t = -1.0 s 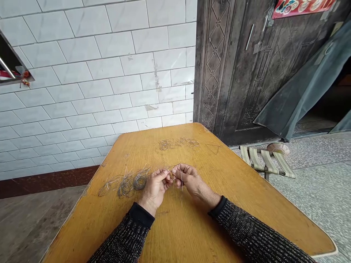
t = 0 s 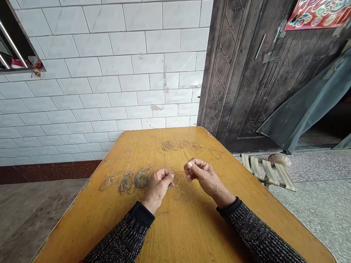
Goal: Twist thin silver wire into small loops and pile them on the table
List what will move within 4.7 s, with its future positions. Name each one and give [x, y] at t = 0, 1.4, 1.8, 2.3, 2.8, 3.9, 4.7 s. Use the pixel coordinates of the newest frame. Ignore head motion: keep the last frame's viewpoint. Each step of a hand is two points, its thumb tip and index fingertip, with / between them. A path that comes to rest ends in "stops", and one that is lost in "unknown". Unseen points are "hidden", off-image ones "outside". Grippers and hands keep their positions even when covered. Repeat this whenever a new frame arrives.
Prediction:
thin silver wire strand: [178, 174] [184, 194] [184, 195] [185, 195] [182, 185] [181, 180] [175, 176]
left hand: [175, 175]/[173, 179] [185, 194]/[183, 197] [186, 195]/[182, 198] [186, 195]/[182, 197] [181, 185]/[179, 188] [182, 179]/[180, 182] [169, 167]/[168, 169]
right hand: [188, 164]/[189, 173] [186, 177]/[182, 184] [181, 181]/[183, 187] [181, 175]/[175, 170] [184, 167]/[181, 169] [178, 172]/[181, 180] [176, 172]/[180, 178]

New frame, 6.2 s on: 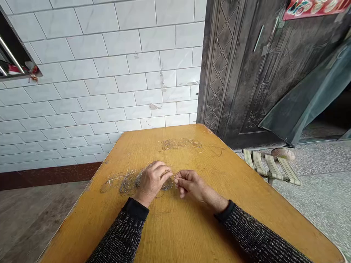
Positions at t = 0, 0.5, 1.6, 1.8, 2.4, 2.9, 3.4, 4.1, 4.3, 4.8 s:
thin silver wire strand: [173, 179] [175, 171] [171, 178] [169, 177] [166, 173] [167, 173] [170, 170] [174, 173] stops
left hand: [170, 172]/[170, 170] [176, 172]/[174, 172] [170, 169]/[169, 173] [168, 168]/[167, 174] [165, 166]/[165, 170] [166, 166]/[166, 169] [169, 168]/[168, 170] [172, 171]/[173, 175] stops
right hand: [173, 179]/[178, 184] [177, 170]/[177, 173] [173, 182]/[176, 184] [172, 181]/[171, 185] [171, 181]/[168, 186] [175, 177]/[172, 181] [176, 172]/[178, 177] [179, 174]/[180, 180] [178, 174]/[180, 180] [178, 173]/[183, 181]

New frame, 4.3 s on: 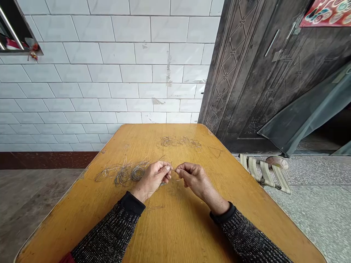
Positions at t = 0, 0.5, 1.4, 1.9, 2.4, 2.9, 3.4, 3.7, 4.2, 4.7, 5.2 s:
left hand: [171, 167]/[172, 171] [173, 166]/[174, 170] [175, 170]/[174, 174] [171, 168]/[167, 167] [172, 167]/[169, 167] [168, 163]/[168, 165] [165, 162]/[164, 165] [164, 160]/[165, 163] [175, 170]/[175, 173] [173, 167]/[171, 170] [173, 168]/[172, 172]

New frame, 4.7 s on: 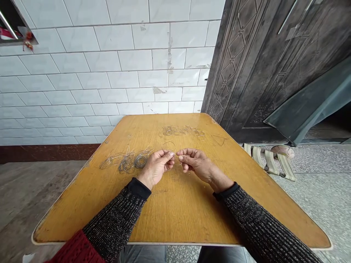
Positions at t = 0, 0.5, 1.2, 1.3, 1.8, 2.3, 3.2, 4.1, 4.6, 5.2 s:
thin silver wire strand: [174, 151] [176, 153] [168, 155] [168, 154] [168, 154] [168, 156] [180, 161] [182, 174] [176, 161] [177, 159]
left hand: [174, 154]/[173, 156] [175, 154]/[173, 158] [171, 150]/[169, 155] [171, 150]/[170, 156] [169, 150]/[168, 156] [170, 150]/[168, 156] [181, 166]/[180, 169] [182, 176]/[181, 178] [179, 159]/[176, 162] [175, 154]/[173, 155]
right hand: [178, 157]/[179, 155] [178, 155]/[182, 159] [170, 159]/[173, 161] [170, 157]/[172, 160] [170, 159]/[172, 166] [170, 160]/[172, 167] [179, 152]/[177, 150] [181, 159]/[175, 162] [177, 159]/[179, 161] [178, 154]/[181, 160]

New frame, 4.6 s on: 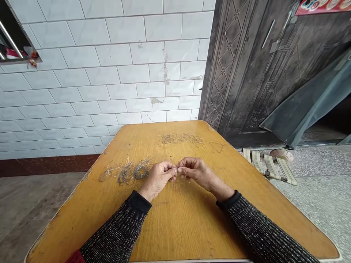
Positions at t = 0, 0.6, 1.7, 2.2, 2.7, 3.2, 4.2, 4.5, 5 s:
thin silver wire strand: [177, 171] [178, 168] [175, 167] [174, 168] [177, 165] [175, 164] [171, 165] [176, 167] [180, 177]
left hand: [180, 169]/[176, 172] [175, 164]/[174, 164] [174, 166]/[169, 167] [168, 169]/[171, 169] [178, 168]/[174, 163] [177, 165]/[175, 167] [174, 165]/[171, 169] [177, 168]/[174, 173] [181, 175]/[178, 179]
right hand: [177, 169]/[180, 171] [178, 163]/[181, 169] [177, 163]/[180, 168] [176, 165]/[179, 169] [177, 161]/[179, 167] [178, 161]/[177, 164] [172, 171]/[175, 169] [178, 163]/[178, 164] [181, 166]/[179, 169]

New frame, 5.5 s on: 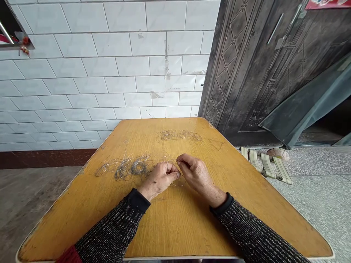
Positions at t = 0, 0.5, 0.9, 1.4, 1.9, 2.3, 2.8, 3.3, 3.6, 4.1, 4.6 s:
thin silver wire strand: [179, 176] [175, 165] [172, 163] [172, 162] [182, 152] [161, 135] [158, 137] hidden hidden hidden hidden
left hand: [182, 174]/[178, 178] [175, 161]/[172, 166] [166, 153]/[172, 162] [157, 148]/[164, 151] [195, 195]/[193, 198] [193, 204]/[190, 206] [194, 203]/[189, 205] [198, 211]/[195, 216] [204, 216]/[199, 219] [204, 212]/[198, 218] [204, 213]/[198, 217]
right hand: [181, 163]/[177, 167] [178, 157]/[177, 162] [174, 161]/[176, 169] [176, 159]/[180, 166] [183, 151]/[184, 156] [162, 136]/[163, 139] [160, 132]/[160, 136] [176, 163]/[174, 165] [166, 177]/[165, 177] [169, 174]/[168, 170] [167, 172]/[165, 176]

